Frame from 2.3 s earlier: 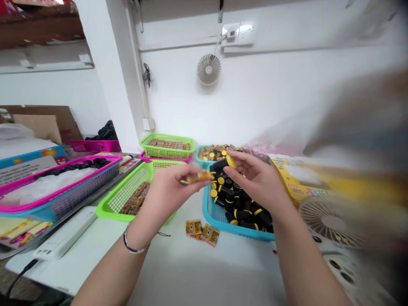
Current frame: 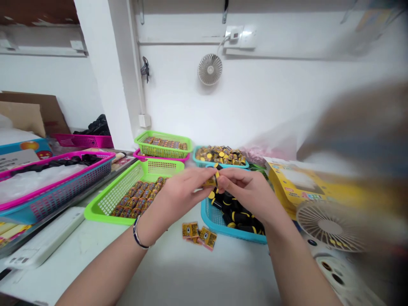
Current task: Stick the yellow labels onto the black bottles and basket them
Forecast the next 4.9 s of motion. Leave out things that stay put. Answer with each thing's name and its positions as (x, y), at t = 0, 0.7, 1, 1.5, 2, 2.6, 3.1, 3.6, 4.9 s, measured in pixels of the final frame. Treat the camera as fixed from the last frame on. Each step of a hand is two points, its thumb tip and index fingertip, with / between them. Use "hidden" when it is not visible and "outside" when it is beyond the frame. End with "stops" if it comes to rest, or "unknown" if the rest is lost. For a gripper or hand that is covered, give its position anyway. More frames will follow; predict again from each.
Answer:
black bottle with yellow cap: (213, 179) (199, 185) (196, 187) (196, 197) (193, 204) hidden hidden hidden hidden
yellow label sleeve: (209, 182) (197, 189) hidden hidden hidden hidden hidden hidden hidden
black bottle with yellow cap: hidden hidden hidden hidden hidden hidden hidden (211, 204) (229, 174)
left hand: (211, 187)/(219, 169) (215, 193)/(210, 163) (213, 196)/(203, 157) (214, 207)/(201, 155) unknown
right hand: (217, 179)/(214, 178) (207, 201)/(198, 178) (203, 205)/(193, 185) (197, 217)/(195, 199) (199, 215)/(194, 206) (223, 194)/(222, 193) (218, 205)/(220, 198) (216, 216)/(217, 211) (236, 173)/(229, 160)

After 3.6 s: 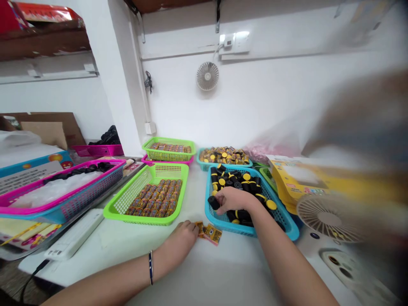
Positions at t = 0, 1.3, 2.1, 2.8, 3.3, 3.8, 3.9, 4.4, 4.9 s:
black bottle with yellow cap: (215, 202) (223, 172) (207, 183) (204, 182) (203, 177) (199, 184) (197, 186) (196, 191) (193, 193)
yellow label sleeve: hidden (210, 183) (200, 185) (199, 183) (199, 180) (198, 191) (196, 192) hidden hidden
right hand: (219, 213)/(221, 208) (229, 171)/(224, 159) (217, 188)/(212, 171) (215, 185)/(209, 171) (207, 194)/(202, 170) (201, 200)/(194, 178) (202, 201)/(191, 182) (199, 203)/(190, 189) (198, 206)/(191, 193)

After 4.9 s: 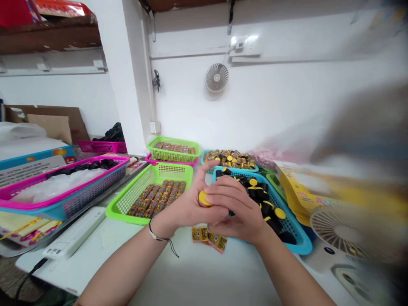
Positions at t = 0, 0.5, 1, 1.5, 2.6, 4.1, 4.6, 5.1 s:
black bottle with yellow cap: (205, 199) (208, 202) (167, 159) hidden hidden hidden hidden hidden
black bottle with yellow cap: hidden hidden hidden hidden (238, 199) (234, 176) (224, 185) (214, 173)
yellow label sleeve: hidden hidden hidden hidden (202, 236) (214, 183) (216, 188) (208, 178)
left hand: (230, 213)/(219, 164) (229, 213)/(212, 159) (177, 165)/(172, 165) (171, 178)/(169, 174) (208, 232)/(211, 237) (227, 189)/(227, 175) (226, 197)/(227, 180) (224, 184)/(216, 164)
right hand: (209, 213)/(206, 199) (210, 218)/(205, 208) (226, 186)/(222, 173) (248, 230)/(245, 217) (239, 206)/(232, 198) (234, 184)/(246, 184) (230, 190)/(231, 180) (220, 196)/(225, 171)

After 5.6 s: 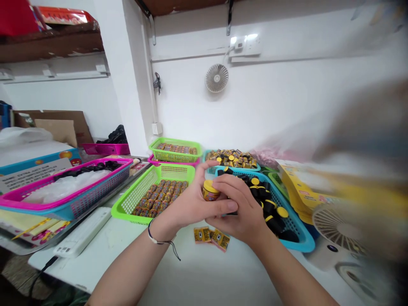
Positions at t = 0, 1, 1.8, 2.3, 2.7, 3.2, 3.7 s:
black bottle with yellow cap: (210, 190) (210, 202) (215, 200) (213, 204) (214, 196) (209, 206) (212, 206)
yellow label sleeve: (209, 195) hidden (213, 209) hidden hidden hidden hidden
left hand: (235, 207)/(220, 165) (240, 225)/(225, 166) (242, 218)/(224, 165) (240, 220)/(224, 162) (233, 208)/(214, 159) (233, 231)/(222, 162) (234, 223)/(219, 162)
right hand: (213, 204)/(212, 187) (214, 219)/(212, 206) (220, 219)/(219, 197) (217, 224)/(214, 208) (216, 211)/(212, 199) (215, 225)/(209, 212) (215, 222)/(210, 208)

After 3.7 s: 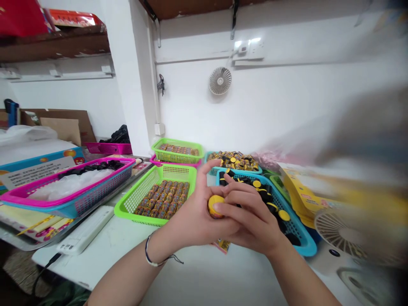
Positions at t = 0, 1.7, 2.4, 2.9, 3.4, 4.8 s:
black bottle with yellow cap: hidden (230, 206) (250, 174) (257, 174) (243, 182) (228, 184)
yellow label sleeve: hidden hidden (223, 194) (229, 182) (229, 189) (226, 188)
right hand: (219, 222)/(215, 209) (234, 215)/(227, 204) (245, 179)/(247, 169) (269, 171)/(270, 173) (247, 185)/(258, 188) (229, 198)/(227, 178)

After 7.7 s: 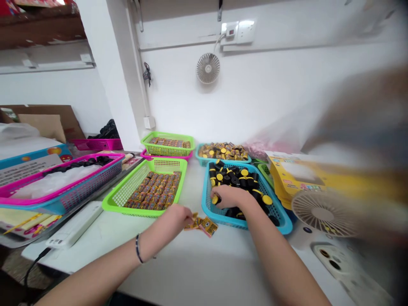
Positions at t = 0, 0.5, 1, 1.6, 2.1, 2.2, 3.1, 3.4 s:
black bottle with yellow cap: (217, 199) (233, 158) (219, 165) (208, 174) (204, 176) (203, 175) (190, 186) (185, 194)
yellow label sleeve: (192, 218) (207, 173) (208, 177) (199, 178) (199, 179) (198, 178) hidden hidden
left hand: (191, 217)/(192, 225) (210, 179)/(209, 164) (200, 179)/(197, 147) (210, 184)/(188, 140) (210, 187)/(193, 144) (210, 184)/(188, 142) (207, 198)/(203, 158) (203, 211)/(211, 163)
right hand: (218, 206)/(212, 198) (232, 161)/(236, 149) (223, 161)/(222, 154) (212, 182)/(209, 163) (209, 181)/(209, 168) (210, 178)/(210, 163) (193, 201)/(187, 184) (186, 218)/(184, 193)

